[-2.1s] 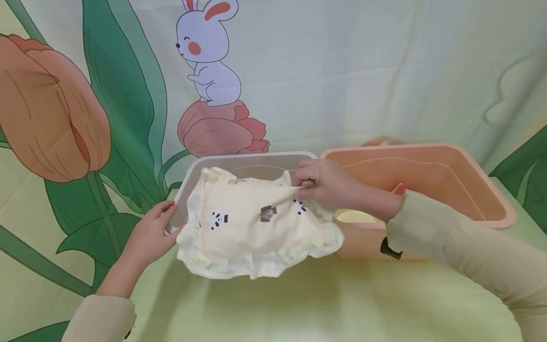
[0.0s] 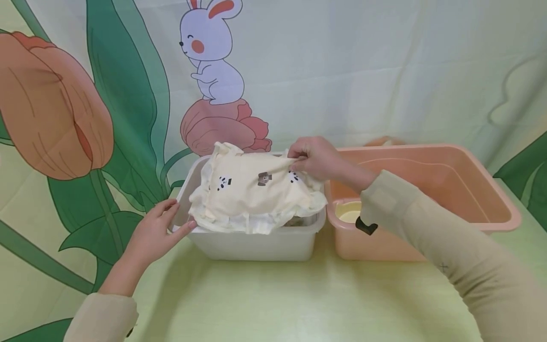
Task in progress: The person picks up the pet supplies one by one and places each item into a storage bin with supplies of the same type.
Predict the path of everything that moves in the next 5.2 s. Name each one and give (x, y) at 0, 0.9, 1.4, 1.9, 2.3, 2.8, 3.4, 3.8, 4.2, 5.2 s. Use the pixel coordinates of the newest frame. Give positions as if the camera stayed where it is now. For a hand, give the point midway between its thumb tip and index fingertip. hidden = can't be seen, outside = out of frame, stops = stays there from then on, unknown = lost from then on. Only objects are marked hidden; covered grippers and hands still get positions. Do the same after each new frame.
cream ruffled pet pillow with animal prints: (255, 188) (253, 182) (249, 182) (245, 183) (244, 186) (242, 189) (239, 188) (238, 187) (239, 189) (245, 196)
right hand: (283, 168) (280, 162) (276, 162) (271, 162) (270, 163) (268, 164) (263, 164) (262, 163) (261, 165) (264, 170)

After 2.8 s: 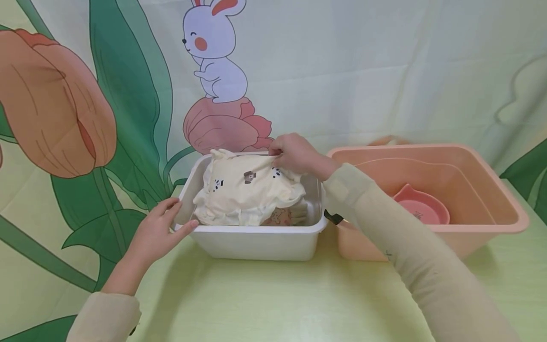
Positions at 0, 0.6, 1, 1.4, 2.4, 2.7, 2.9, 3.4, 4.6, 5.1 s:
cream ruffled pet pillow with animal prints: (244, 188) (241, 187) (241, 186) (242, 189) (248, 195) (250, 197) (251, 197) (248, 199) (252, 204) (254, 206)
right hand: (271, 163) (266, 163) (265, 162) (264, 164) (267, 170) (268, 171) (268, 171) (265, 174) (271, 184) (272, 185)

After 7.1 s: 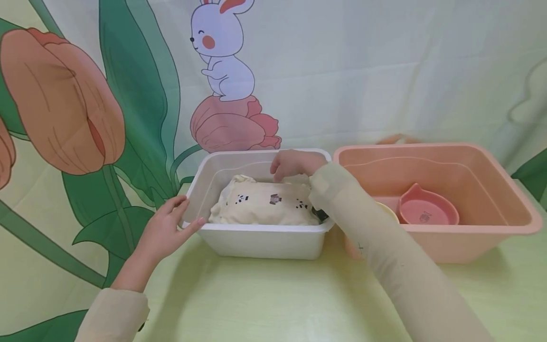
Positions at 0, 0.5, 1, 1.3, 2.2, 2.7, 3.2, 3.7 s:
right hand: (267, 177) (262, 169) (267, 164) (275, 166) (287, 172) (297, 173) (309, 172) unknown

